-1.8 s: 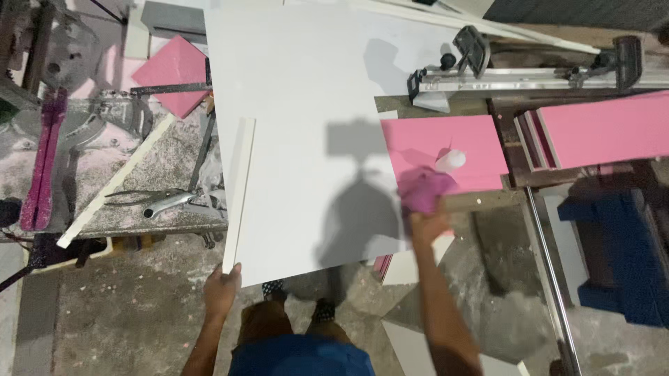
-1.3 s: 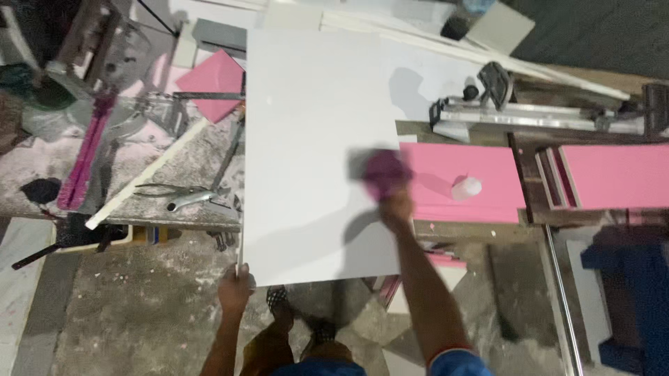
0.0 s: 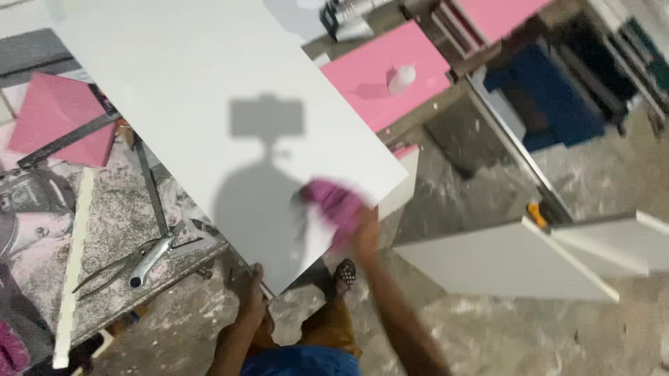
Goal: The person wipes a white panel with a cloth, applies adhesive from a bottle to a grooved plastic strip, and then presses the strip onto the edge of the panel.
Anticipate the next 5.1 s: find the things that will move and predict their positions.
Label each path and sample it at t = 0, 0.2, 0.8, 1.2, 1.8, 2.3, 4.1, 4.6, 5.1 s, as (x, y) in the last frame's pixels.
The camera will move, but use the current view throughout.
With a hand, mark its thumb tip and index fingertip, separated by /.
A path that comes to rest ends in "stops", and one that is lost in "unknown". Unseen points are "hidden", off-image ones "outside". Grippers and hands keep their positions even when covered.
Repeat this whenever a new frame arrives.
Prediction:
purple cloth: (337, 207) (379, 177) (430, 170) (266, 258) (279, 312) (343, 217) (246, 223) (252, 194) (252, 194)
white grooved plastic strip: (230, 249) (229, 248) (227, 247) (227, 245) (227, 242) (202, 235) hidden (204, 217) (254, 140)
left hand: (258, 266)/(257, 266) (259, 262)/(261, 265) (260, 269)/(266, 291) (259, 273)/(269, 268) (256, 267)/(256, 265) (243, 282)/(248, 270) unknown
right hand: (333, 199)/(332, 193) (365, 191)/(364, 192) (438, 162)/(413, 164) (378, 248)/(388, 259) (278, 313)/(284, 299) (313, 233)/(314, 222) (276, 220)/(253, 219) (369, 116)/(334, 105) (383, 91)/(394, 71)

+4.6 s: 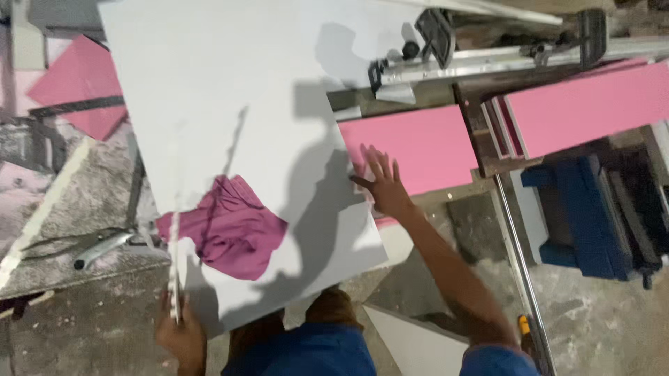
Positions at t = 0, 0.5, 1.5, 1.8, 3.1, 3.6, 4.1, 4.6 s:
purple cloth: (232, 230) (232, 230) (232, 230) (232, 230) (317, 253) (333, 139) (366, 109) (436, 113)
white grooved plastic strip: (176, 235) (259, 175) (419, 261) (318, 152) (319, 210) (312, 274) (288, 259) (266, 308)
small translucent glue bottle: (408, 177) (424, 165) (491, 189) (483, 187) stops
left hand: (187, 297)/(180, 290) (243, 244)/(223, 243) (343, 302)/(351, 279) (327, 241)/(328, 243) (336, 290)/(351, 303) (311, 361)/(304, 328) (297, 339)/(288, 328) outside
right hand: (382, 190)/(350, 170) (406, 170)/(425, 154) (474, 183)/(490, 188) (470, 181)/(485, 179) (314, 274)/(322, 227) (328, 128)/(328, 135) (393, 133)/(395, 127) (416, 137)/(435, 128)

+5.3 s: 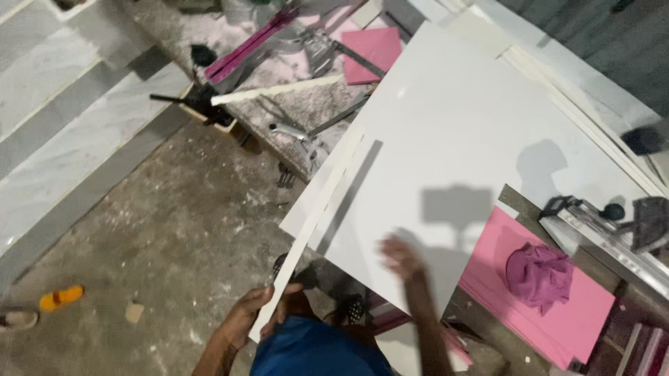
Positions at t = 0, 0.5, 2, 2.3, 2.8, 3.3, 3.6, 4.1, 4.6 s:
white grooved plastic strip: (308, 235) (257, 188) (240, 142) (289, 173) (295, 185) (290, 193) (296, 198) (300, 198) (320, 206)
silver utility knife: (291, 132) (291, 132) (293, 139) (347, 160) (390, 221) (391, 224) (395, 212) (390, 212) (373, 222)
left hand: (271, 286)/(297, 285) (216, 238)/(248, 248) (193, 199)/(202, 193) (229, 213)/(241, 213) (254, 174)/(268, 185) (267, 188)/(276, 205) (271, 193)/(283, 205) (281, 192)/(297, 201) (297, 203)/(312, 212)
right hand: (407, 251)/(396, 233) (294, 145)/(275, 138) (296, 136)/(305, 138) (340, 176)/(352, 174) (385, 223)/(392, 225) (379, 224)/(406, 218) (382, 223)/(405, 212) (377, 222)/(396, 211) (368, 232)/(381, 216)

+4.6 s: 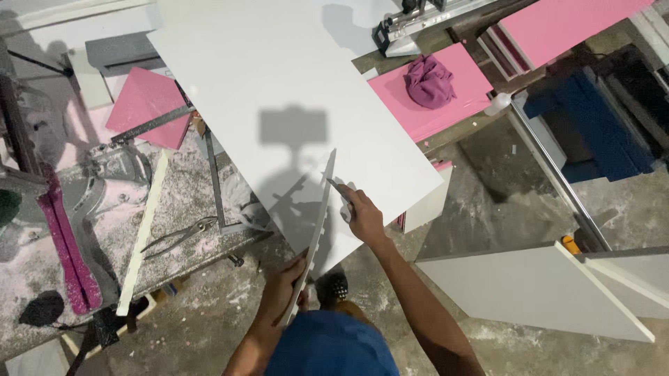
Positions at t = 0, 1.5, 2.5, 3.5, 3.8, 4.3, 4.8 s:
white grooved plastic strip: (314, 238) (331, 198) (334, 204) (341, 266) (342, 263) (342, 256) (349, 239)
silver utility knife: (344, 195) (334, 253) (387, 270) (382, 177) (382, 181) (374, 191) (364, 207)
left hand: (304, 261)/(314, 249) (328, 213)/(331, 207) (340, 238)/(341, 231) (335, 284)/(343, 268) (331, 282)/(342, 267) (331, 274)/(341, 261) (337, 262)/(343, 246)
right hand: (348, 203)/(340, 186) (345, 271)/(335, 253) (385, 269)/(392, 247) (387, 186)/(381, 166) (386, 191)/(379, 171) (374, 207)/(373, 185) (372, 218)/(364, 202)

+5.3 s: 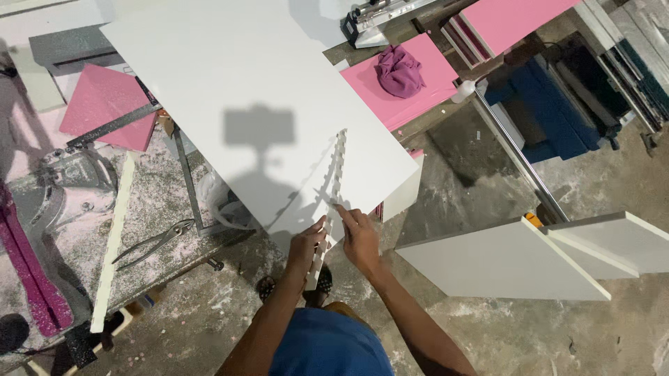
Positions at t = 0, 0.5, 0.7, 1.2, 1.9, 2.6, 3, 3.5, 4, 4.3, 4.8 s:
white grooved plastic strip: (330, 209) (330, 198) (330, 195) (328, 186) (324, 186) (187, 274) (170, 336) (181, 303) (280, 256) (362, 240) (367, 226)
silver utility knife: (337, 209) (334, 223) (332, 224) (328, 247) (323, 245) (289, 230) (215, 244) (164, 213) stops
left hand: (322, 230)/(322, 218) (322, 221)/(320, 207) (320, 216)/(320, 205) (322, 208)/(320, 195) (317, 208)/(318, 195) (189, 333)/(185, 305) outside/(197, 373) outside/(198, 373) (246, 342)/(243, 329) (301, 306)/(300, 301) (310, 278)/(302, 275)
right hand: (344, 223)/(335, 207) (342, 237)/(333, 221) (343, 242)/(333, 226) (334, 262)/(327, 244) (333, 258)/(323, 246) (291, 222)/(289, 207) (209, 222)/(203, 222) (177, 223)/(173, 233) (320, 176)/(322, 152) (419, 185)/(414, 173) (418, 180)/(416, 173)

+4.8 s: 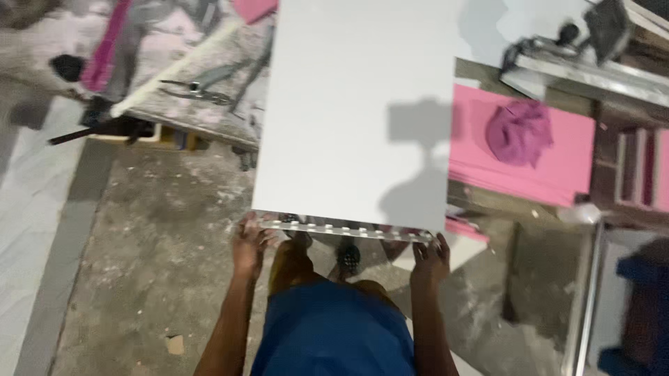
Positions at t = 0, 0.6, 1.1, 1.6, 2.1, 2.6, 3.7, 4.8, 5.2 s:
white grooved plastic strip: (343, 230) (353, 219) (354, 220) (352, 218) (353, 219) (352, 219) (351, 214) stops
left hand: (257, 219)/(256, 213) (258, 204)/(254, 211) (260, 207)/(258, 209) (259, 206)/(254, 206) (257, 205)/(255, 206) (315, 213)/(315, 220) (315, 207)/(298, 206) (298, 218)/(283, 213) (342, 212)/(342, 219)
right hand: (431, 240)/(438, 233) (430, 233)/(440, 228) (433, 232)/(444, 225) (434, 227)/(442, 223) (436, 227)/(442, 226) (434, 229)/(442, 225) (430, 224)/(443, 224) stops

